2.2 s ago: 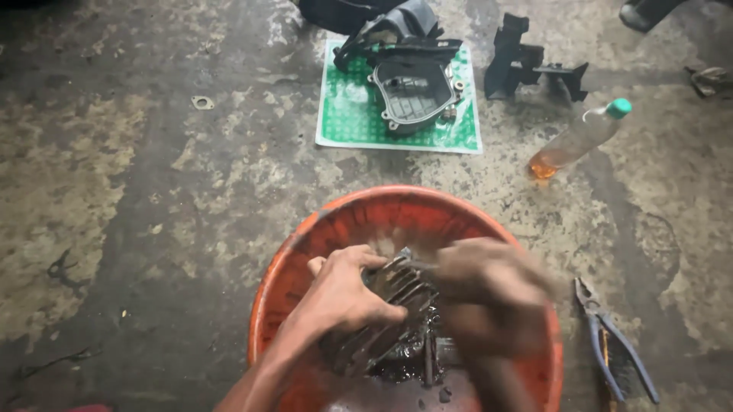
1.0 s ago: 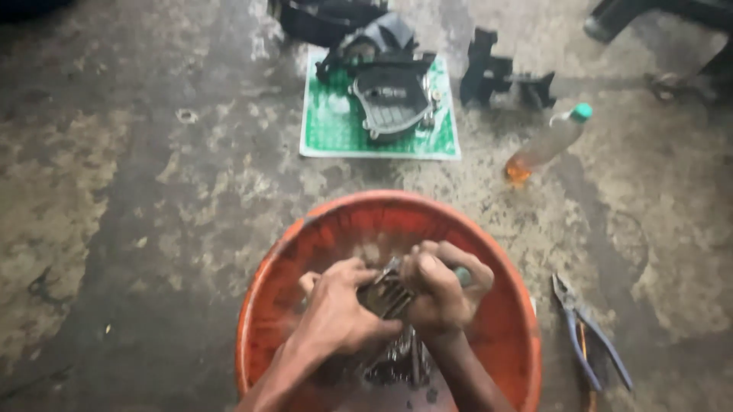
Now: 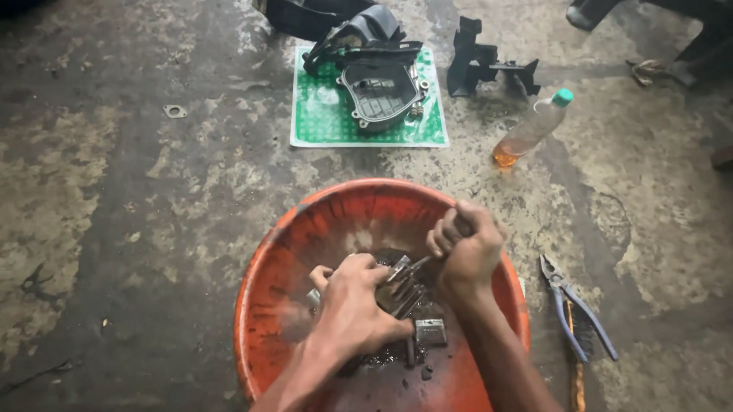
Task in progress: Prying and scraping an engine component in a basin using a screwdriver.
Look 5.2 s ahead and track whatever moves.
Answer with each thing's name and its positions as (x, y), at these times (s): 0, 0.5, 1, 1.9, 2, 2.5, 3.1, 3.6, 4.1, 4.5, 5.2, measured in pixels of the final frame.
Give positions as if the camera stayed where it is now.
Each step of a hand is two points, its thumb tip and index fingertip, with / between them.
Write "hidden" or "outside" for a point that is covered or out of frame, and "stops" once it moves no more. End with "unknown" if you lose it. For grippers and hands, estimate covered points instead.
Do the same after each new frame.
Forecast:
dark-handled flat screwdriver: (440, 248) (436, 267) (436, 271) (524, 256) (535, 264) (449, 258) (419, 299) (428, 293) (552, 255) (478, 256) (452, 268)
left hand: (412, 328)/(391, 285) (408, 334)/(395, 293) (416, 343)/(408, 293) (413, 333)/(403, 284) (415, 332)/(402, 281) (415, 336)/(402, 284) (419, 324)/(410, 282) (399, 313)/(406, 293) (424, 332)/(408, 282) (421, 331)/(407, 282) (420, 325)/(413, 276)
right hand: (463, 204)/(466, 235) (467, 230)/(467, 266) (433, 254)/(436, 253) (557, 224)/(534, 249) (574, 247)/(556, 250) (479, 203)/(476, 244) (433, 278)/(430, 288) (404, 275)/(410, 285) (632, 229)/(577, 266) (653, 252)/(585, 280) (488, 251)/(484, 288)

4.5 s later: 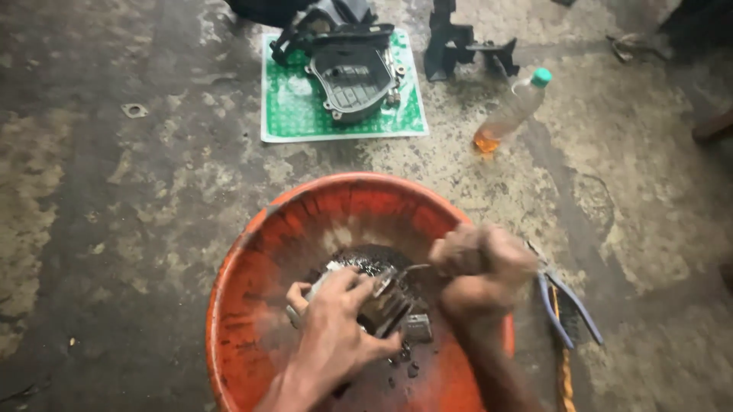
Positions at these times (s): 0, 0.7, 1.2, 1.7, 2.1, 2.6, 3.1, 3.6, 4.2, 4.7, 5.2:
dark-handled flat screwdriver: (452, 262) (425, 274) (474, 251) (493, 261) (498, 260) (438, 271) (451, 269) (481, 254) (437, 254) (410, 262) (417, 272)
left hand: (397, 339)/(381, 287) (397, 333)/(388, 281) (399, 332)/(381, 281) (395, 331)/(386, 286) (397, 336)/(383, 285) (396, 331)/(373, 284) (390, 327)/(366, 274) (393, 323)/(364, 270) (396, 318)/(377, 282) (405, 324)/(388, 274) (409, 323)/(387, 283)
right hand: (636, 253)/(565, 285) (463, 254)/(460, 294) (535, 238)/(511, 271) (553, 261)/(522, 296) (567, 257)/(542, 297) (470, 243)/(461, 274) (473, 253)/(453, 276) (537, 235)/(514, 274) (490, 211)/(477, 252) (427, 218)/(407, 249) (426, 227)/(420, 262)

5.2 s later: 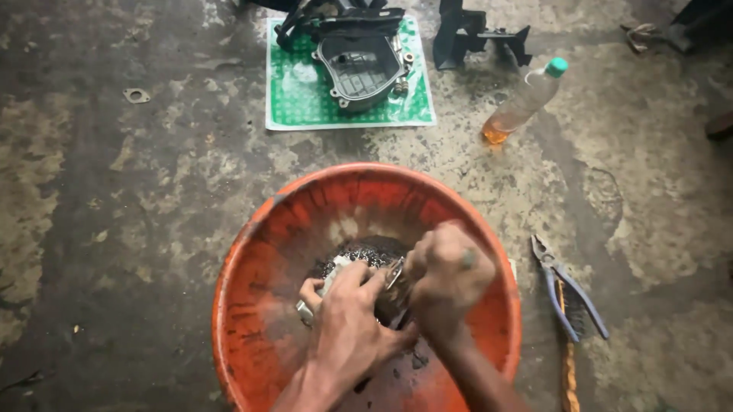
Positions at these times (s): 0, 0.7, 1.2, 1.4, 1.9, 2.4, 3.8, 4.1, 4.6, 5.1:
dark-handled flat screwdriver: (433, 272) (419, 273) (443, 262) (399, 314) (419, 293) (409, 298) (449, 278) (451, 282) (467, 270) (442, 284)
left hand: (420, 323)/(398, 281) (416, 332)/(396, 284) (407, 333)/(398, 284) (391, 303)/(389, 273) (413, 327)/(395, 284) (405, 330)/(388, 283) (392, 353)/(389, 295) (395, 349)/(395, 286) (396, 349)/(398, 281) (396, 351)/(394, 291)
right hand: (444, 228)/(436, 263) (426, 219)/(423, 259) (462, 209)/(457, 255) (404, 287)/(398, 302) (390, 293)/(390, 282) (394, 289)/(396, 295) (495, 252)/(480, 289) (498, 265)/(478, 301) (515, 232)/(501, 278) (481, 259)/(471, 290)

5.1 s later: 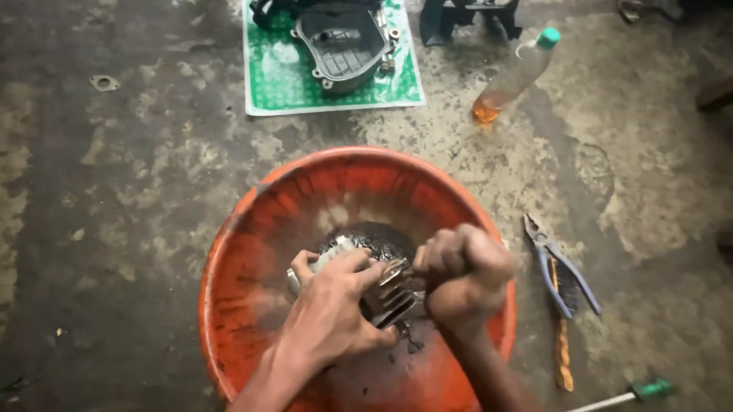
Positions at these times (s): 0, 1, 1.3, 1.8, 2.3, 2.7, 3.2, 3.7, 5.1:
dark-handled flat screwdriver: (435, 265) (449, 265) (481, 247) (450, 264) (483, 250) (494, 244) (503, 207) (448, 230) (466, 240)
right hand: (474, 237)/(465, 271) (502, 235)/(486, 265) (563, 215)/(534, 252) (653, 264)/(572, 297) (555, 228)/(529, 272) (564, 218)/(528, 270) (610, 135)/(552, 161) (508, 160)/(484, 192) (541, 172)/(513, 200)

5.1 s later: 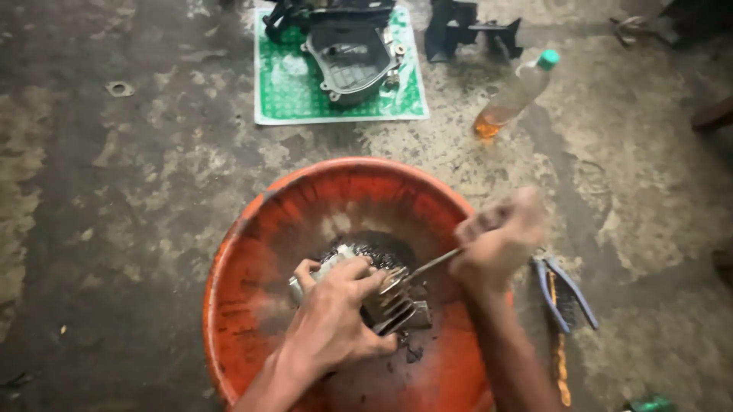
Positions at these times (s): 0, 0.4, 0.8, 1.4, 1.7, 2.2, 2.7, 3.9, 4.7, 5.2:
dark-handled flat screwdriver: (466, 246) (482, 224) (442, 240) (437, 246) (446, 245) (477, 222) (426, 247) (484, 215) (506, 292) (525, 297)
left hand: (390, 341)/(387, 275) (391, 343)/(383, 287) (393, 342)/(386, 284) (393, 342)/(391, 278) (391, 342)/(396, 272) (390, 340)/(386, 275) (388, 341)/(381, 284) (390, 339)/(380, 278) (398, 329)/(378, 293) (360, 333)/(332, 286)
right hand: (538, 181)/(511, 208) (562, 171)/(526, 196) (499, 179)/(477, 202) (488, 184)/(468, 209) (504, 181)/(481, 206) (558, 164)/(517, 193) (472, 182)/(455, 209) (514, 147)/(494, 172) (528, 230)/(532, 255) (626, 247)/(578, 271)

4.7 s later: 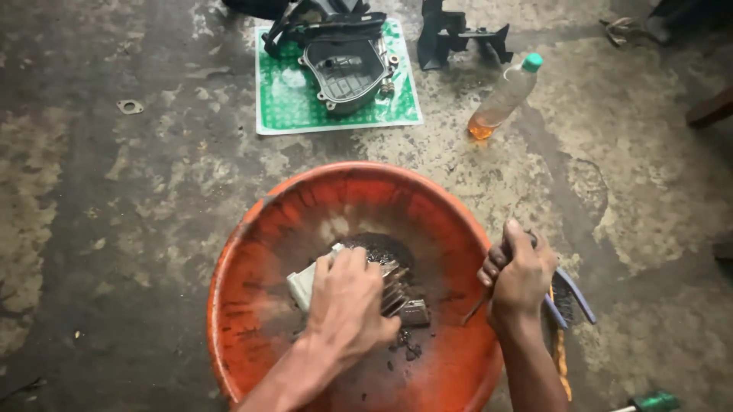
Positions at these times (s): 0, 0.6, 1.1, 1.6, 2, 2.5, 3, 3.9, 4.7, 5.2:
finned metal cylinder head: (359, 292) (366, 287) (340, 290) (331, 294) (330, 288) (335, 286) (326, 291) (322, 292) (337, 281) (344, 275)
dark-handled flat screwdriver: (495, 283) (508, 284) (369, 258) (346, 266) (352, 259) (356, 254) (337, 271) (324, 275) (401, 265) (413, 247)
left hand: (391, 322)/(371, 287) (354, 326)/(326, 281) (347, 318)/(316, 276) (339, 321)/(312, 282) (337, 319)/(309, 283) (341, 319)/(311, 279) (338, 325)/(308, 290) (332, 325)/(308, 292) (360, 312)/(340, 277) (380, 281)/(346, 246)
right hand: (515, 223)/(518, 246) (601, 232)/(557, 257) (432, 263)/(419, 287) (368, 269)/(363, 284) (331, 295)/(355, 279) (347, 277)/(355, 278) (375, 249)/(369, 276) (338, 276)/(336, 291) (468, 260)/(444, 286) (470, 212)/(458, 247)

